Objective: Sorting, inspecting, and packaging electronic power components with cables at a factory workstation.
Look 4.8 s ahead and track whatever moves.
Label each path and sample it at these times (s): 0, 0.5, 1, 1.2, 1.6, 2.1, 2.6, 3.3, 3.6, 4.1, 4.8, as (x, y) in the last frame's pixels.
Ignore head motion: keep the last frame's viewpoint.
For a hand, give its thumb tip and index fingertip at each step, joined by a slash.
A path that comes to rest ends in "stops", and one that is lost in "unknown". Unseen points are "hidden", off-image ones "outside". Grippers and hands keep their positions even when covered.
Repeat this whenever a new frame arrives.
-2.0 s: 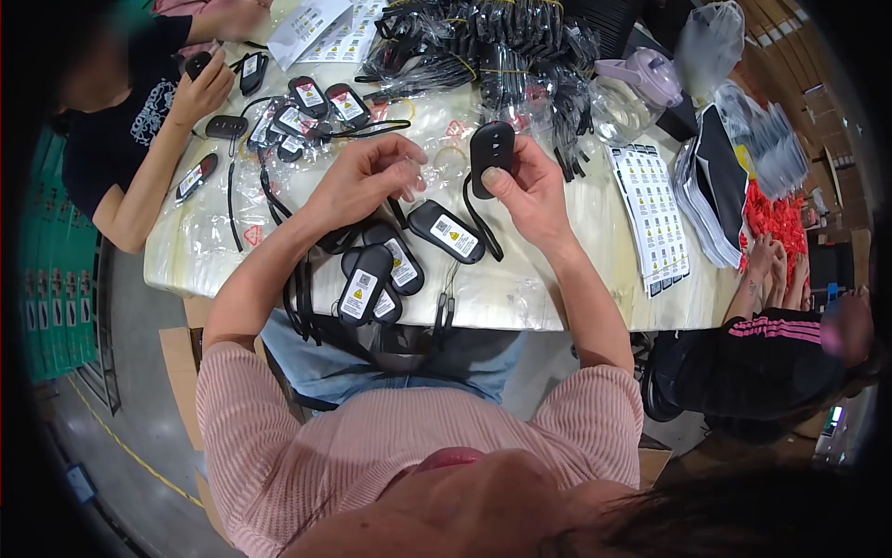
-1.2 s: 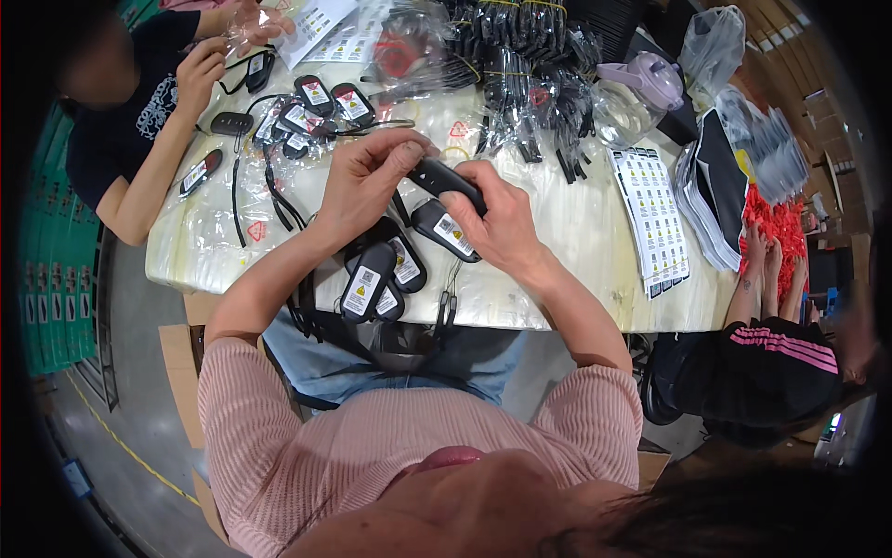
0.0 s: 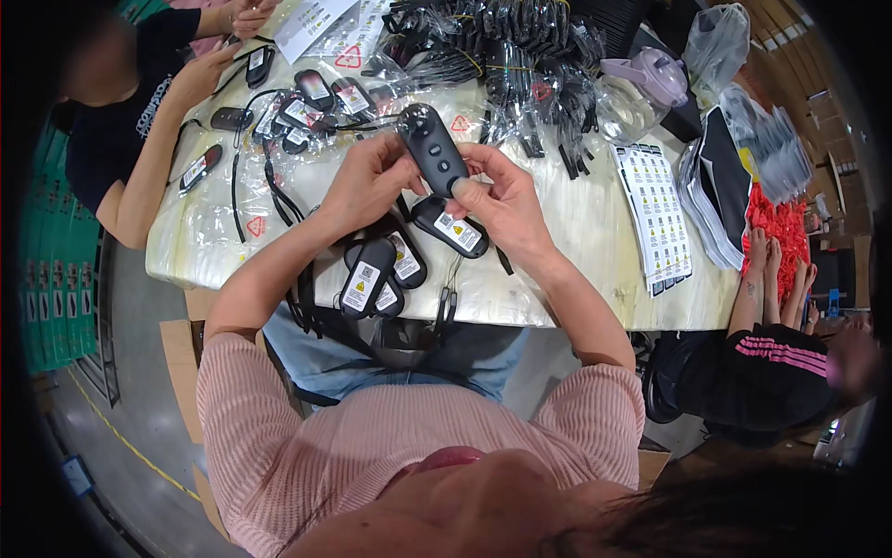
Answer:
black oval remote with strap: (433, 151) (435, 145) (419, 172) (414, 166) (278, 69) (281, 87) (283, 101) stops
black oval remote with strap: (452, 227) (452, 227) (452, 227) (452, 227) (452, 227) (455, 240) (478, 178) (489, 153) (488, 138) (499, 157) (540, 142)
clear plastic bag with red logo: (383, 95) (420, 106) (412, 169) (407, 162) (278, 65) (279, 83) (280, 98) stops
clear plastic bag with red logo: hidden hidden (434, 137) (434, 137) (434, 137) (434, 137) (442, 126) (436, 119) (440, 123) (461, 124) (499, 151)
left hand: (421, 160)/(429, 160) (424, 182)/(428, 189) (439, 221)/(437, 230) (429, 217)/(431, 220) (274, 66)/(292, 57) (287, 86)/(284, 86) (433, 151)/(434, 118) (434, 136)/(429, 131) (434, 125)/(431, 125) (434, 109)/(433, 106) (451, 178)/(461, 156)
right hand: (456, 179)/(452, 156) (453, 187)/(461, 139) (458, 179)/(470, 168) (464, 175)/(471, 166) (458, 198)/(468, 179) (455, 233)/(467, 214) (469, 170)/(459, 164) (486, 173)/(478, 144) (490, 170)/(477, 145) (489, 172)/(467, 151) (499, 156)/(495, 142)

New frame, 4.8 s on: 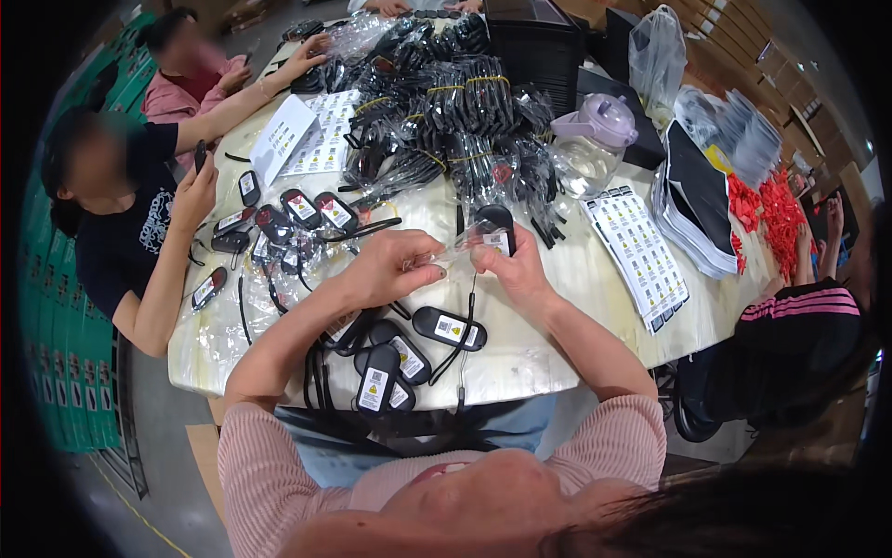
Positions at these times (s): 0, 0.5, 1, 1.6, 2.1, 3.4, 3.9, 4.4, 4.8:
black oval remote with strap: (495, 239) (528, 216) (519, 225) (524, 228) (450, 293) (457, 265) (434, 240) (313, 211) (273, 225)
clear plastic bag with red logo: (471, 243) (483, 220) (477, 232) (477, 232) (445, 169) (417, 197) (422, 210) (310, 210) (274, 222)
left hand: (434, 276)/(439, 254) (432, 268)/(442, 241) (432, 247)/(437, 236) (427, 245)/(428, 233) (416, 213)/(421, 211) (435, 269)/(441, 260) (450, 282)/(454, 291) (343, 171)/(359, 191) (303, 177)/(291, 174)
right hand: (472, 247)/(467, 233) (506, 215)/(511, 208) (502, 221)/(507, 216) (500, 221)/(506, 218) (456, 289)/(456, 271) (451, 277)/(460, 258) (463, 265)/(462, 247) (455, 289)/(458, 266) (461, 339)/(453, 308)

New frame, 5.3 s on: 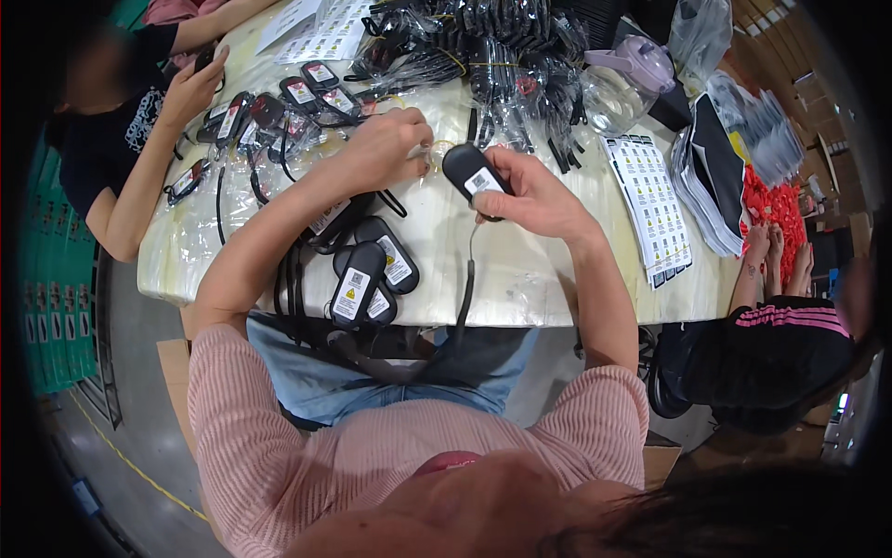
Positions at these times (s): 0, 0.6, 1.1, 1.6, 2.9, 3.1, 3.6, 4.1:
black oval remote with strap: (477, 180) (504, 138) (469, 164) (467, 158) (457, 162) (471, 158) (475, 157) (520, 128)
clear plastic bag with red logo: (449, 153) (484, 103) (488, 113) (497, 82) (467, 62) (426, 64) (454, 68) (488, 152)
left hand: (425, 158)/(429, 137) (429, 153)/(447, 135) (431, 111)/(440, 114) (438, 126)/(450, 118) (429, 115)/(431, 119) (430, 108)/(432, 113) (432, 120)/(428, 135) (447, 176)/(447, 171)
right hand: (475, 204)/(469, 184) (499, 146)/(492, 128) (465, 182)/(465, 162) (459, 178)/(465, 163) (461, 176)/(456, 180) (473, 169)/(467, 173) (478, 168)/(471, 162) (523, 135)/(504, 132)

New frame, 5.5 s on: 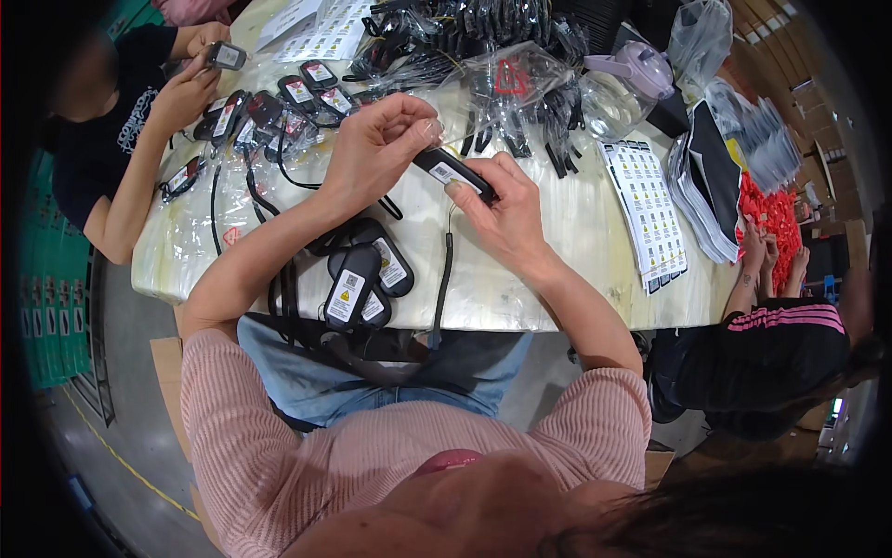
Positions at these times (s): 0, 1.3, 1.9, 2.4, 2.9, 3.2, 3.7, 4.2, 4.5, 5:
black oval remote with strap: (453, 173) (465, 137) (363, 122) (285, 120) stops
black oval remote with strap: (385, 258) (385, 258) (385, 258) (387, 259) (402, 227) (446, 172) (480, 135) (470, 138) (474, 142) (470, 149)
clear plastic bag with red logo: (488, 93) (459, 125) (361, 114) (286, 115) stops
clear plastic bag with red logo: hidden hidden hidden hidden hidden hidden (205, 239) (190, 222) (264, 118) (373, 128)
left hand: (432, 126)/(433, 119) (444, 175)/(453, 177) (291, 22)/(287, 19) (383, 113)/(385, 88) (346, 123)/(353, 106) (324, 89)/(322, 75) (225, 144)/(221, 129) (172, 225)/(163, 219) (230, 109)/(231, 103) (341, 115)/(337, 117)
right hand: (452, 190)/(460, 171) (484, 173)/(487, 174) (406, 290)/(395, 234) (406, 304)/(385, 248) (427, 250)/(411, 209) (458, 189)/(461, 170) (485, 152)/(482, 150) (483, 151)/(477, 150) (483, 157)/(478, 149) (479, 168)/(478, 154)

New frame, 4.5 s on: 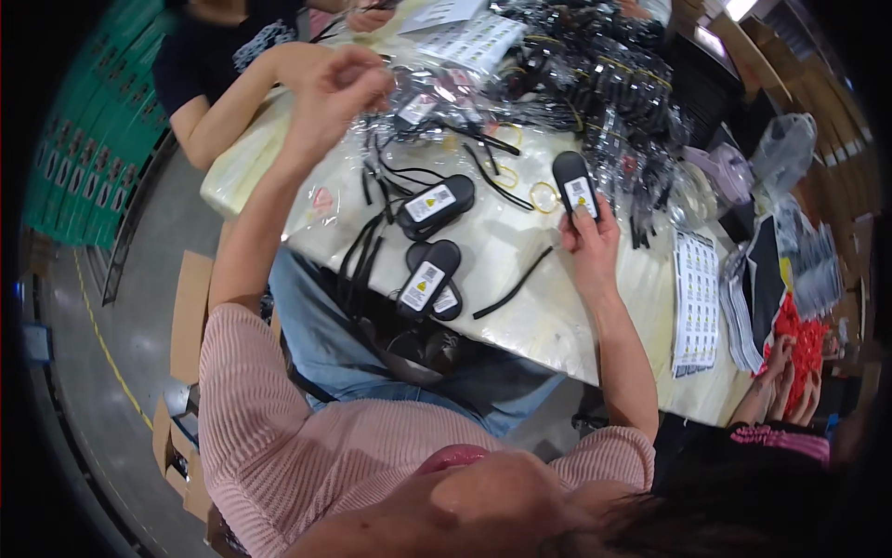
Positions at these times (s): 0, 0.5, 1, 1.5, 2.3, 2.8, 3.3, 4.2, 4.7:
black oval remote with strap: (576, 190) (572, 197) (560, 205) (577, 198) (576, 203) (571, 206) (574, 205) (581, 204) (584, 204)
clear plastic bag with red logo: (418, 95) (498, 145) (503, 164) (527, 171) (522, 174) (526, 173) (525, 188) (531, 191) (531, 192)
left hand: (379, 73)/(379, 68) (470, 122)/(464, 123) (481, 139)/(473, 138) (483, 139)/(487, 138) (480, 155)/(488, 144) (477, 142)/(495, 130) (474, 163)/(496, 145) (484, 165)/(491, 163) (486, 174)/(486, 167)

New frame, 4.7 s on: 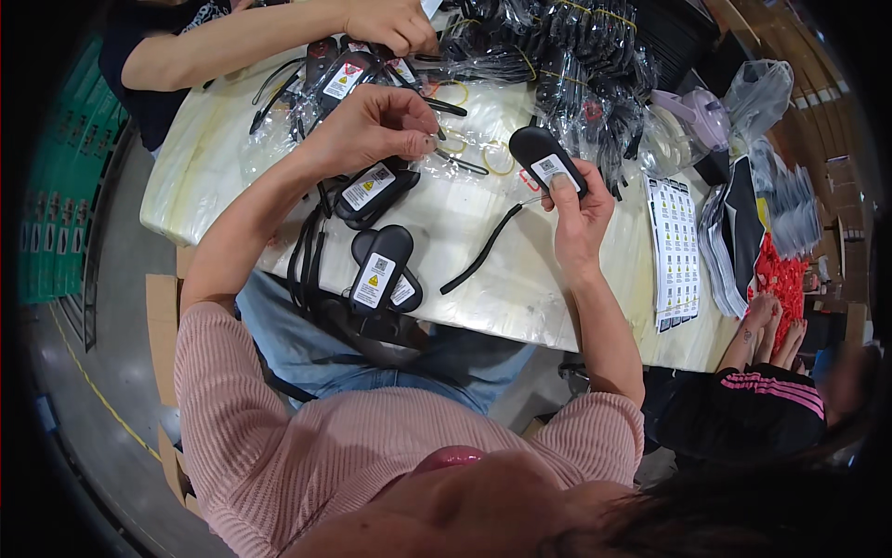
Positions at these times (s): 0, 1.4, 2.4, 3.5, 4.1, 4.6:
black oval remote with strap: (548, 165) (538, 173) (520, 197) (465, 195) (465, 173) (478, 165)
clear plastic bag with red logo: (485, 159) (478, 149) (480, 137) (504, 70) (527, 78) (520, 63)
left hand: (431, 143)/(431, 135) (433, 128)/(426, 125) (418, 112)/(428, 108) (435, 110)/(443, 104) (449, 137)/(463, 118) (449, 151)/(461, 120)
right hand: (557, 177)/(552, 166) (545, 184)/(549, 170) (532, 200)/(543, 187) (470, 218)/(477, 186) (469, 211)/(470, 182) (479, 205)/(480, 184)

